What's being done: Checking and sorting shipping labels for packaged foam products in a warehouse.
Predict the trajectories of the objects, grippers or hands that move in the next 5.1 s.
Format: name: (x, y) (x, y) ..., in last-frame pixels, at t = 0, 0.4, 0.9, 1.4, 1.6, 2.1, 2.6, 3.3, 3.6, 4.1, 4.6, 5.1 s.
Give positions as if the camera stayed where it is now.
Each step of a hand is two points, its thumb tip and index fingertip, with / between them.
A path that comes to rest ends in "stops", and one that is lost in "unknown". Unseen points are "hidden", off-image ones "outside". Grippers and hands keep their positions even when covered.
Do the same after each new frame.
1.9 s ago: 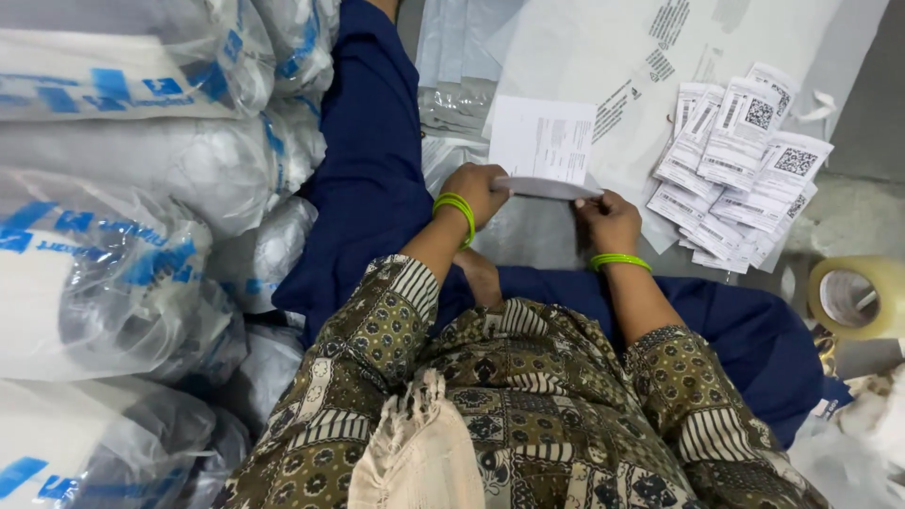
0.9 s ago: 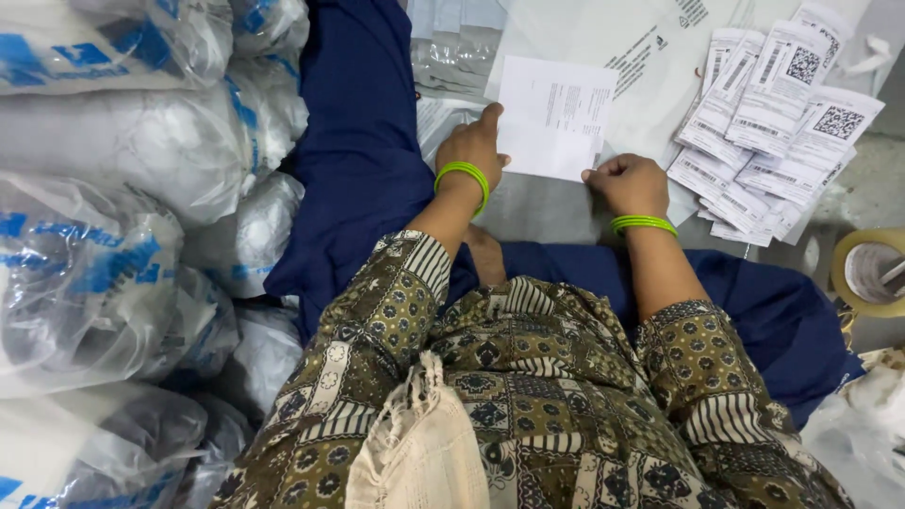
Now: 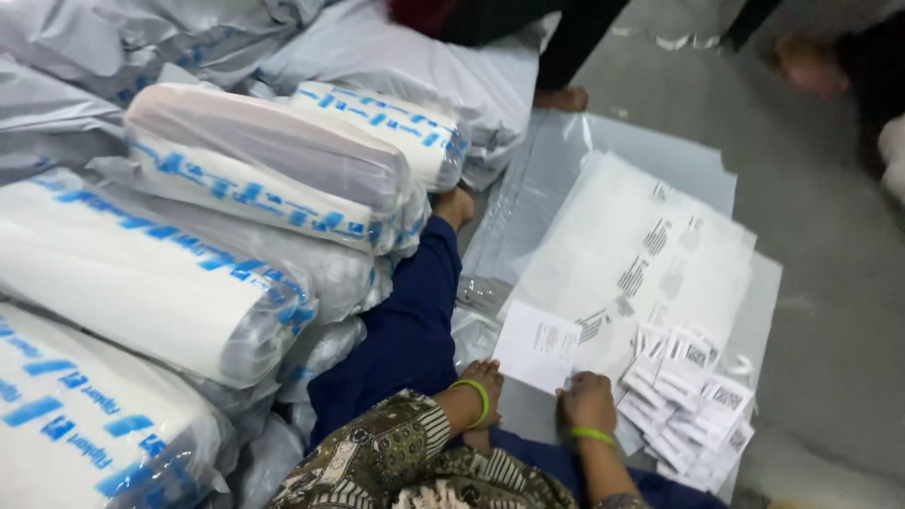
folded shipping label sheet / label stack: (537, 346) (546, 343) (540, 340) (586, 350) (586, 343) (559, 349) (552, 358) (553, 351) (553, 352) (548, 354) (545, 352) (550, 339)
left hand: (500, 420)/(500, 370) (510, 377)/(509, 372) (521, 373)/(518, 366) (556, 374)/(563, 360) (556, 375)/(563, 364) (525, 340)/(530, 299) (498, 356)/(510, 355) (517, 345)/(514, 318) (514, 343)/(519, 335) (509, 349)/(512, 348) (510, 349)/(511, 349) (513, 331)/(510, 326)
right hand: (559, 390)/(576, 379) (538, 425)/(547, 379) (579, 417)/(586, 388) (581, 396)/(570, 393) (587, 386)/(585, 390) (595, 371)/(593, 361) (586, 381)/(582, 373) (585, 375)/(592, 382) (581, 374)/(592, 380) (507, 387)/(505, 363) (572, 426)/(583, 391) (570, 432)/(576, 410)

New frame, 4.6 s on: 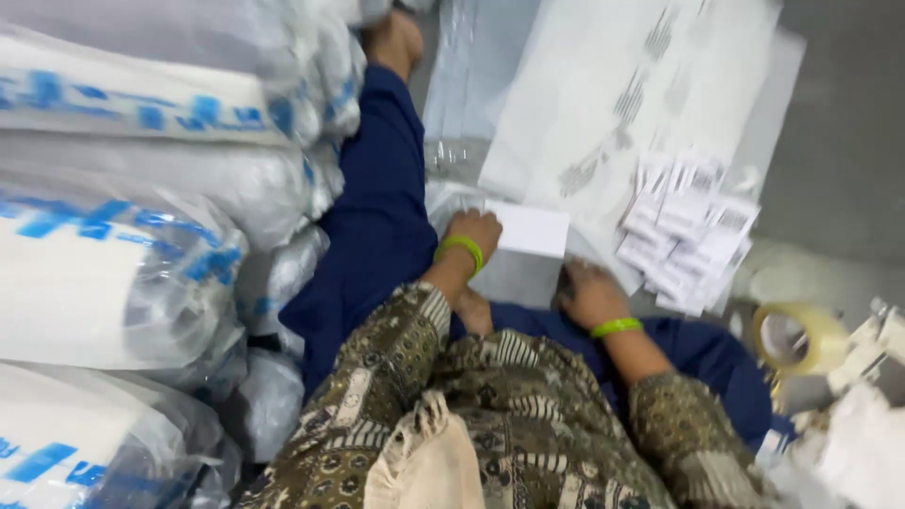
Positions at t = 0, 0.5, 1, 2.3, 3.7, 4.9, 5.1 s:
folded shipping label sheet / label stack: (526, 229) (530, 213) (499, 171) (515, 197) (545, 197) (516, 178) (523, 182)
white QR shipping label: (690, 197) (690, 197) (690, 197) (690, 197) (668, 209) (527, 182) (538, 185)
white QR shipping label: (721, 233) (721, 233) (721, 233) hidden hidden (689, 253) (717, 250)
left hand: (488, 233)/(489, 232) (488, 213)/(484, 208) (464, 209)/(468, 203) (486, 251)/(486, 246) (532, 246)/(531, 210) (509, 210)/(510, 192) (517, 212)/(517, 195)
right hand: (562, 297)/(569, 261) (560, 304)/(565, 282) (566, 361)/(564, 341) (573, 381)/(566, 367) (657, 232)/(681, 236) (697, 254)/(728, 257) (722, 266)/(738, 265)

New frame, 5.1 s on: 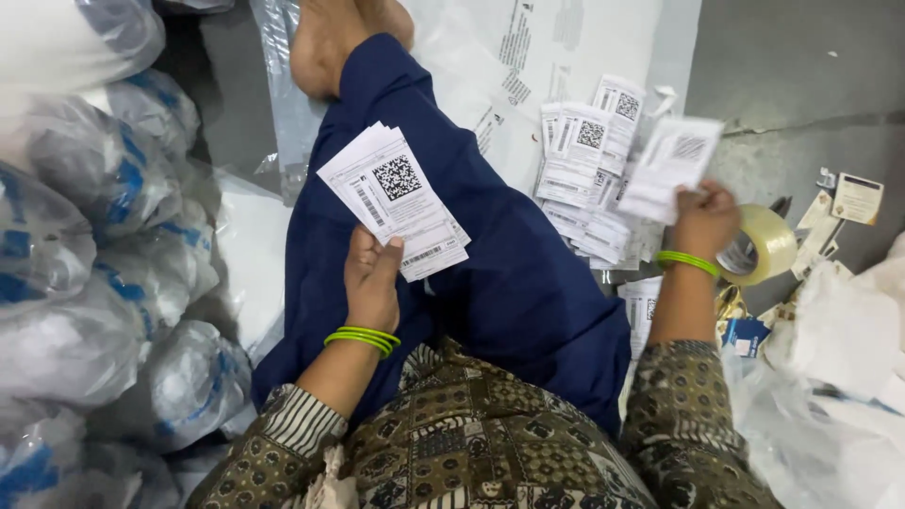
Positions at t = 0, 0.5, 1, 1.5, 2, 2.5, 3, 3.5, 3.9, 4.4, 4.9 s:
folded shipping label sheet / label stack: (394, 201) (403, 201) (400, 210) (388, 210) (387, 219) (396, 213) stops
white QR shipping label: (670, 170) (414, 213) (407, 219) hidden hidden hidden hidden hidden hidden hidden hidden
white QR shipping label: (617, 117) (617, 117) (617, 117) (617, 117) (610, 119) (440, 204) (403, 228) (410, 227) hidden hidden hidden
white QR shipping label: (574, 156) (574, 156) (571, 158) (395, 225) (392, 224) hidden hidden hidden hidden hidden hidden
white QR shipping label: hidden hidden hidden (571, 148) (571, 148) (571, 148) (562, 151) (575, 115) (406, 230) stops
white QR shipping label: hidden hidden hidden hidden hidden hidden hidden hidden (584, 145) (563, 150) (552, 154)
left hand: (398, 239)/(394, 218) (403, 238)/(400, 210) (394, 238)/(394, 214) (379, 243)/(380, 215) (376, 242)/(379, 219) (389, 241)/(389, 216) (382, 237)/(381, 211) (388, 236)/(387, 212) (399, 237)/(390, 212) stops
right hand: (678, 189)/(696, 182) (442, 239)/(445, 200) (581, 176)/(600, 171) (439, 242)/(438, 211) (613, 127)/(647, 130) (469, 231)/(480, 217) (562, 167)/(597, 147) (603, 141)/(610, 140) (478, 198)/(477, 195) (569, 168)/(601, 161) (555, 170)/(583, 159)

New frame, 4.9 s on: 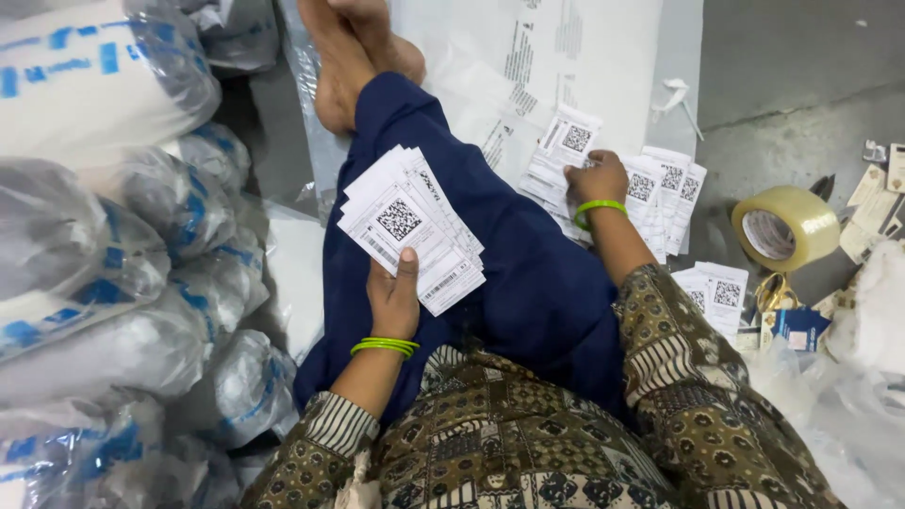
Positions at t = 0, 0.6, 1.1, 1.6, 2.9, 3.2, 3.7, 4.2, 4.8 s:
folded shipping label sheet / label stack: (410, 230) (409, 224) (407, 228) (414, 230) (391, 240) (397, 240) stops
white QR shipping label: (560, 156) (422, 238) (418, 241) (424, 241) hidden hidden hidden hidden hidden
white QR shipping label: (633, 198) (633, 198) (615, 203) (602, 196) (402, 268) (408, 268) (415, 269) (422, 263) hidden
white QR shipping label: hidden hidden hidden hidden (629, 190) (629, 190) (615, 202) (658, 152) (483, 207)
left hand: (409, 251)/(404, 232) (407, 250)/(399, 226) (409, 249)/(400, 229) (415, 251)/(405, 232) (391, 262)/(378, 240) (388, 264)/(381, 238) (399, 264)/(391, 240) (408, 261)/(405, 242) (408, 258)/(396, 237)
right hand: (567, 170)/(594, 156) (446, 246)/(448, 222) (618, 211)/(653, 206) (613, 204)/(631, 195) (530, 158)/(528, 153) (622, 205)/(663, 187) (609, 210)/(634, 196) (668, 159)/(677, 157) (505, 196)/(513, 183)

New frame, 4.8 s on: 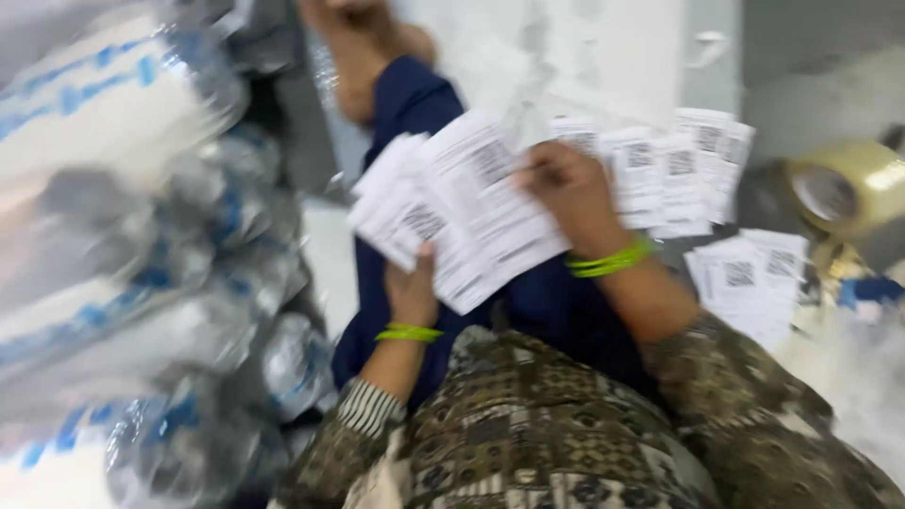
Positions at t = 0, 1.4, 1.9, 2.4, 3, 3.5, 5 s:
white QR shipping label: (575, 141) (575, 141) (584, 150) (461, 214) (458, 224) hidden hidden
white QR shipping label: (491, 191) (432, 231) (445, 232) hidden hidden hidden hidden
white QR shipping label: (679, 181) (679, 181) (679, 181) (679, 181) (673, 188) (461, 217) hidden
white QR shipping label: (632, 177) (632, 177) (632, 177) (632, 177) (632, 177) (632, 177) (443, 244)
right hand: (519, 181)/(527, 168) (596, 175)/(612, 171) (592, 170)/(603, 176) (459, 233)/(472, 220) (628, 200)/(664, 179) (470, 218)/(484, 209) (607, 147)/(606, 132)

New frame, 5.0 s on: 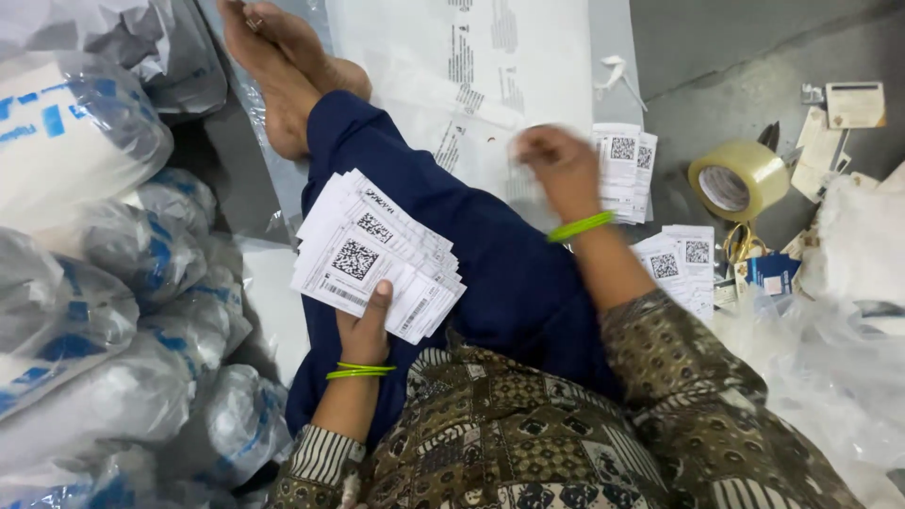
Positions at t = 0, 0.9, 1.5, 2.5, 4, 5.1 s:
folded shipping label sheet / label stack: (376, 256) (377, 252) (378, 255) (390, 252) (384, 324) (351, 222)
white QR shipping label: (617, 168) (382, 273) (374, 282) hidden hidden hidden
white QR shipping label: (641, 174) (641, 174) (631, 166) (382, 277) hidden hidden
left hand: (386, 284)/(372, 262) (383, 297)/(370, 263) (383, 283)/(373, 258) (407, 278)/(404, 254) (370, 328)/(393, 296) (367, 286)/(363, 260)
right hand: (527, 155)/(523, 141) (408, 258)/(407, 246) (638, 179)/(668, 175) (424, 270)/(435, 260) (422, 216)/(371, 184) (378, 261)/(380, 242)

